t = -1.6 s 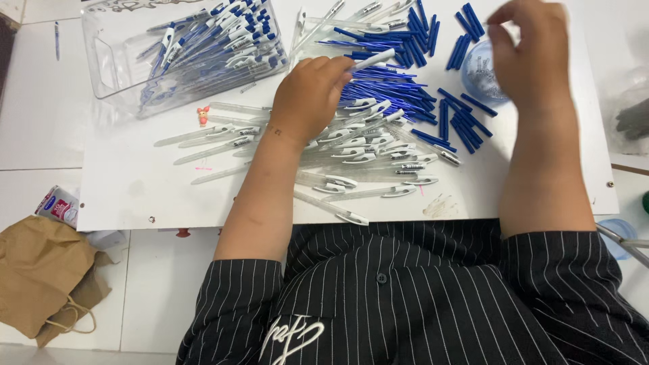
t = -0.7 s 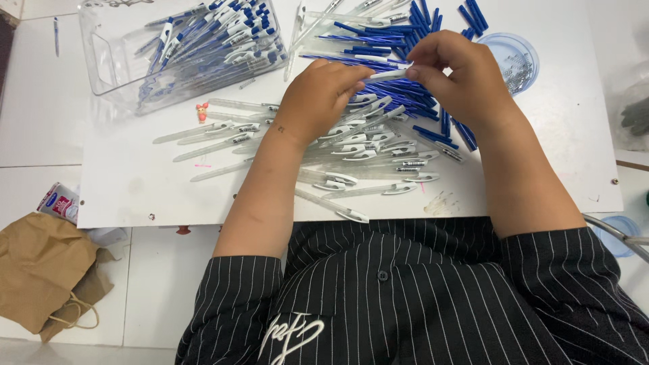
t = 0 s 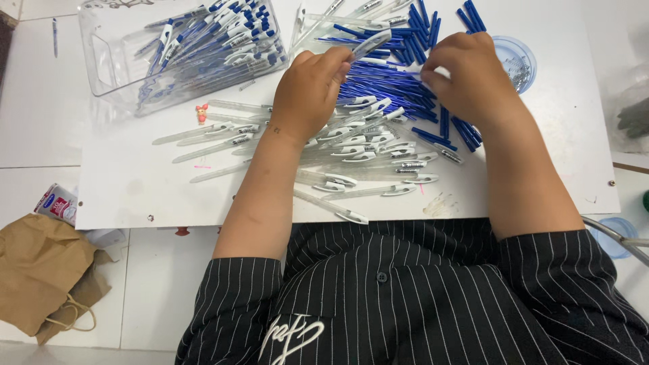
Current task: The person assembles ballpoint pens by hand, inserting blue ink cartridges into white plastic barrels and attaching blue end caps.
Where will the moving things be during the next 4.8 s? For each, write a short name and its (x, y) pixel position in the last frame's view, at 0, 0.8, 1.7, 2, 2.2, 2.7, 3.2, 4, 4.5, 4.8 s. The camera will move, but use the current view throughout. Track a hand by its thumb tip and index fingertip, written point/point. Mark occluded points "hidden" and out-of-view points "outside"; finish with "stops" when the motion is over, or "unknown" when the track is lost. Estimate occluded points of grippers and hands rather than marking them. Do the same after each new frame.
clear pen barrel with white clip: (361, 51) (362, 54) (363, 58) (364, 58) (368, 63) (369, 66) (374, 72) stops
thin blue ink cartridge: (396, 71) (443, 31) hidden hidden hidden hidden hidden hidden hidden hidden
blue tubular end cap: (455, 97) (455, 97) (447, 90) (430, 66) (423, 56) (413, 63) (411, 68) (414, 69) hidden hidden
left hand: (344, 66)/(350, 67) (342, 70)/(351, 67) (344, 72)/(349, 69) (348, 71)/(352, 68) (352, 75)/(357, 71) (353, 77)/(361, 69) (355, 82)/(364, 74) (360, 82)/(369, 81) (358, 81)/(366, 74) (359, 82)/(367, 77)
right hand: (425, 74)/(424, 79) (505, 1)/(499, 21) (460, 92)/(456, 92) (446, 74)/(436, 69) (437, 66)/(430, 58) (426, 66)/(420, 61) (422, 66)/(418, 62) (427, 59)/(420, 42) (415, 67)/(411, 67) (417, 64)/(407, 76)

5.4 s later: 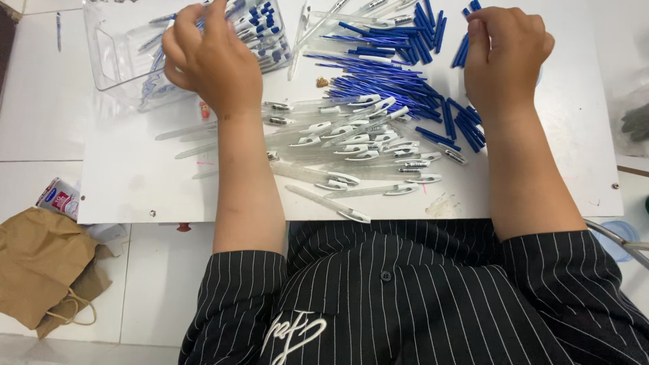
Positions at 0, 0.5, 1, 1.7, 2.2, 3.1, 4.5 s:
clear pen barrel with white clip: (350, 102) (355, 100) (358, 87) (354, 76) (355, 69) (355, 66) (368, 67)
left hand: (224, 34)/(225, 3) (350, 103)/(348, 92) (347, 89)/(351, 89) (348, 80)/(352, 79) (342, 76)/(352, 73) (344, 74)/(348, 69) (359, 76)/(361, 78)
right hand: (481, 24)/(468, 22) (512, 19)/(508, 26) (499, 59)/(494, 54) (507, 52)/(508, 53) (509, 59)/(498, 48) (517, 69)/(504, 71) (416, 60)/(408, 44)

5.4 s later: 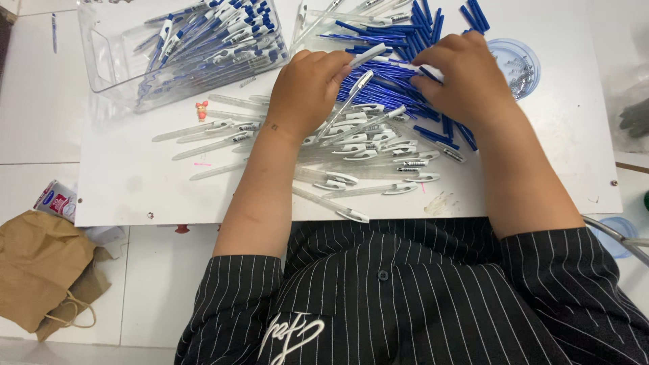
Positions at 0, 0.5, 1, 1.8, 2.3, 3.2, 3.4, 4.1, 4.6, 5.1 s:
clear pen barrel with white clip: (358, 61) (359, 63) (361, 63) (365, 68) (365, 67) (364, 69) (367, 71) (375, 73) (379, 75) (382, 78)
thin blue ink cartridge: (398, 64) (418, 57) (441, 33) hidden hidden hidden hidden hidden hidden hidden
blue tubular end cap: hidden (425, 78) (425, 78) (425, 78) (418, 51) (410, 61) (410, 63) (408, 66) hidden hidden
left hand: (347, 69)/(352, 65) (345, 71)/(352, 67) (346, 71)/(354, 66) (351, 76)/(360, 70) (351, 75)/(361, 70) (351, 77)/(359, 70) (353, 76)/(361, 74) (362, 79)/(369, 75) (364, 82)/(372, 76) (367, 84)/(373, 81)
right hand: (414, 79)/(415, 63) (442, 46)/(436, 49) (504, 3)/(497, 15) (443, 79)/(438, 79) (441, 59)/(432, 53) (436, 60)/(427, 57) (432, 60)/(423, 58) (419, 64)/(419, 67) (417, 61)/(420, 74) (419, 55)/(426, 87)

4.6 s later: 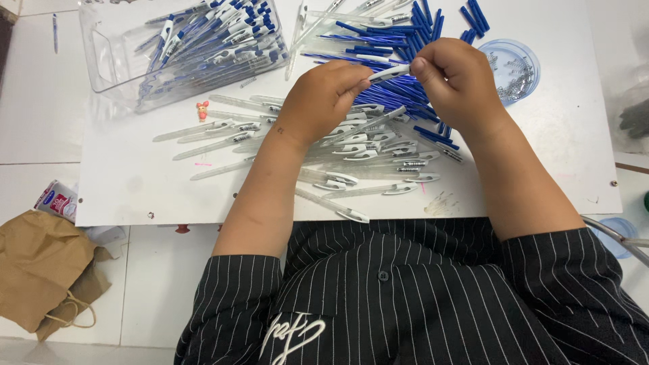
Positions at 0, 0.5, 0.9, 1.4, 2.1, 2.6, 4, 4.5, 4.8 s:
clear pen barrel with white clip: (379, 75) (382, 78) (375, 66) (218, 6) hidden hidden hidden hidden hidden
clear pen barrel with white clip: (345, 105) (345, 105) (345, 105) (345, 105) (352, 77) (353, 73) (363, 62) (359, 59) (362, 66)
thin blue ink cartridge: hidden hidden hidden hidden hidden hidden (388, 87) (436, 59) (446, 37)
left hand: (365, 82)/(373, 76) (367, 85)/(373, 81) (359, 75)/(371, 70) (239, 18)/outside (346, 85)/(341, 93) (349, 83)/(344, 84) (356, 75)/(351, 78) stops
right hand: (417, 62)/(420, 74) (419, 56)/(426, 88) (423, 44)/(410, 64) (481, 15)/(474, 24) (506, 56)/(501, 55) (528, 56)/(509, 54) (408, 90)/(415, 90) (466, 41)/(461, 40) (505, 10)/(499, 16)

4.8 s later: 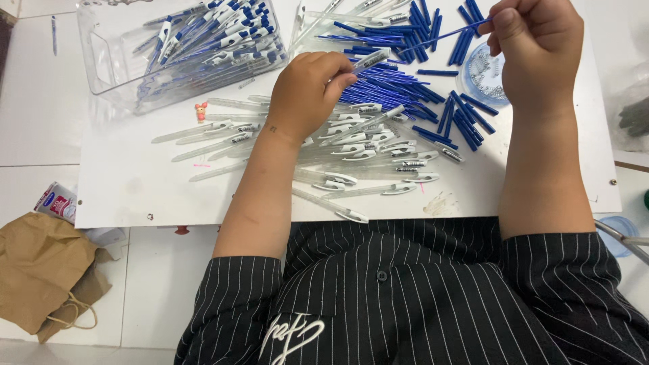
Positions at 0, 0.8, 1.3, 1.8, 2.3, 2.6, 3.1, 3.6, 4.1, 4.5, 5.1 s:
clear pen barrel with white clip: (360, 66) (363, 66) (366, 69) (370, 74) (373, 77) (377, 74) (376, 74) (230, 14) hidden hidden hidden
blue tubular end cap: (437, 72) (430, 71) (412, 60) (406, 69) (408, 71) hidden hidden hidden hidden hidden hidden
left hand: (352, 74)/(350, 78) (355, 78)/(352, 78) (358, 79)/(356, 79) (361, 80)/(358, 78) (364, 84)/(362, 81) (370, 83)/(366, 80) (370, 83)/(364, 81) (230, 12)/(223, 4) (309, 86)/(320, 87) (306, 97)/(311, 102) (309, 80)/(309, 80)
right hand: (502, 9)/(496, 15) (438, 72)/(438, 58) (432, 61)/(421, 59) (418, 66)/(413, 62) (419, 68)/(408, 63) (412, 68)/(419, 49) (418, 59)/(416, 68) (462, 21)/(463, 22) (476, 18)/(475, 30) (521, 29)/(520, 35) (501, 51)/(505, 52)

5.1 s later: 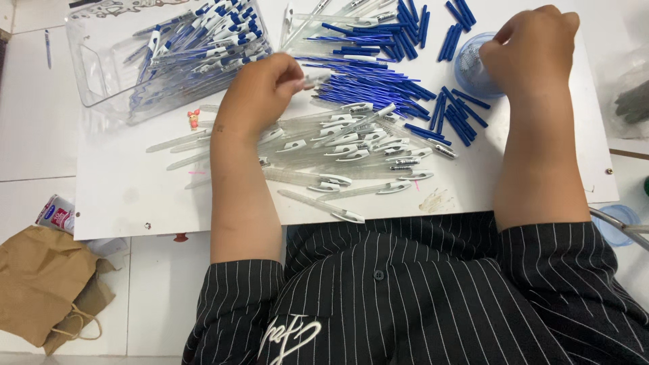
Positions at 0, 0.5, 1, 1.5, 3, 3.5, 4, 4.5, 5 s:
clear pen barrel with white clip: (307, 81) (356, 76) (364, 83) (332, 46) (324, 49) (340, 65) (345, 69) (360, 80) (356, 73)
blue tubular end cap: hidden hidden hidden hidden (428, 89) (416, 52) (393, 66) stops
left hand: (299, 83)/(299, 83) (346, 87)/(350, 76) (360, 93)/(360, 79) (334, 58)/(328, 46) (327, 60)/(315, 48) (339, 76)/(335, 61) (342, 80)/(340, 71) (355, 89)/(352, 78) (350, 83)/(348, 72)
right hand: (491, 46)/(495, 46) (398, 74)/(397, 67) (392, 81)/(396, 68) (409, 78)/(413, 71) (436, 90)/(432, 86) (434, 63)/(430, 56) (414, 72)/(408, 65) (396, 75)/(393, 73) (401, 68)/(397, 69)

